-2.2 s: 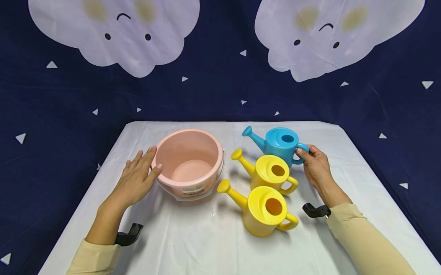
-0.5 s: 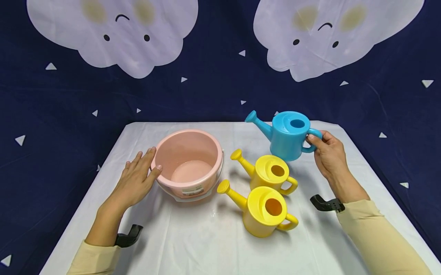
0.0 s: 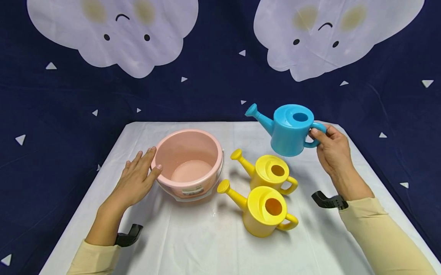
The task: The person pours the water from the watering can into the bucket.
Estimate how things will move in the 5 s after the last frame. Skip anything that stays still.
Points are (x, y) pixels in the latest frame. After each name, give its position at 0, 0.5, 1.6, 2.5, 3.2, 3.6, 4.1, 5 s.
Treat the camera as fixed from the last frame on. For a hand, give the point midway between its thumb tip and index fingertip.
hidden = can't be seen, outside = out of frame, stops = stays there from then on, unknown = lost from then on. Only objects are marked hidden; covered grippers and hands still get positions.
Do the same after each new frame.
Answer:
blue watering can: (291, 130) (286, 129) (270, 135) (258, 137) (253, 137) (250, 135) (246, 133) (242, 130)
right hand: (312, 128) (310, 127) (293, 129) (281, 129) (273, 126) (269, 123) (264, 120) (257, 115)

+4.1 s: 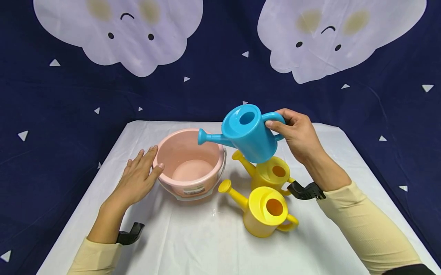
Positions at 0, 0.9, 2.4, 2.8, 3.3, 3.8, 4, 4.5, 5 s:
blue watering can: (249, 134) (245, 131) (240, 132) stops
right hand: (267, 121) (261, 116) (251, 113) (249, 112) (248, 111) stops

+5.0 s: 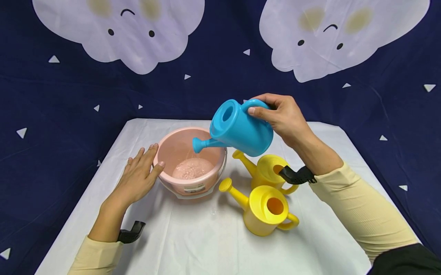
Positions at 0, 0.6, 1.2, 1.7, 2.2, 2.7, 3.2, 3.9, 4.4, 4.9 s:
right hand: (248, 107) (247, 107) (246, 105) (246, 105) (245, 105) (244, 105) (242, 105) (240, 105) stops

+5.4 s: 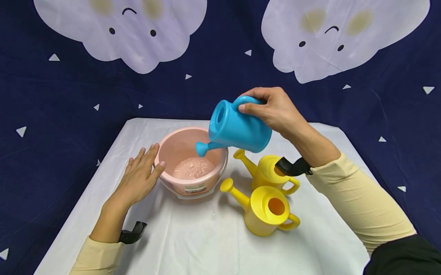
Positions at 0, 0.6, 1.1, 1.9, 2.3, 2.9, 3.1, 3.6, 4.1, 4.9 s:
blue watering can: (240, 126) (240, 126) (239, 126) (237, 125) (236, 125) (231, 124) (231, 124) (229, 124) (227, 125) (225, 125)
right hand: (239, 105) (238, 104) (235, 103) (230, 103) (228, 102) (222, 101) (220, 101) (217, 101) (212, 102) (209, 104)

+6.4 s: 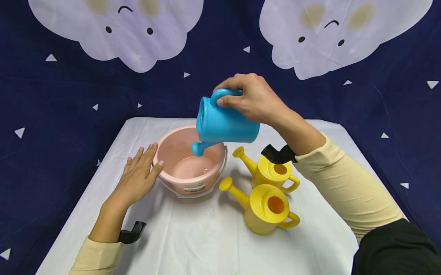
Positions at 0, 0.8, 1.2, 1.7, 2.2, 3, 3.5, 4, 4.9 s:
blue watering can: (228, 121) (238, 116) (243, 114) (248, 112) (252, 114) (258, 113) (260, 115) (262, 117) (265, 120)
right hand: (217, 97) (239, 90) (249, 88) (259, 88) (265, 91) (276, 93) (280, 95) (282, 98) (287, 109)

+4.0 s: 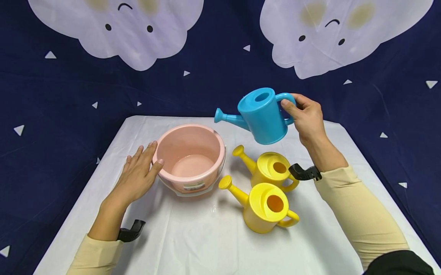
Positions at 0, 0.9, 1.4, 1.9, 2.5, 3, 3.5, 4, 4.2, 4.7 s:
blue watering can: (263, 116) (265, 119) (265, 122) (266, 124) (266, 128) (267, 131) (267, 135) (268, 136) stops
right hand: (283, 98) (287, 108) (287, 113) (288, 119) (286, 125) (287, 129) (287, 134) (287, 136) (288, 138) (287, 142)

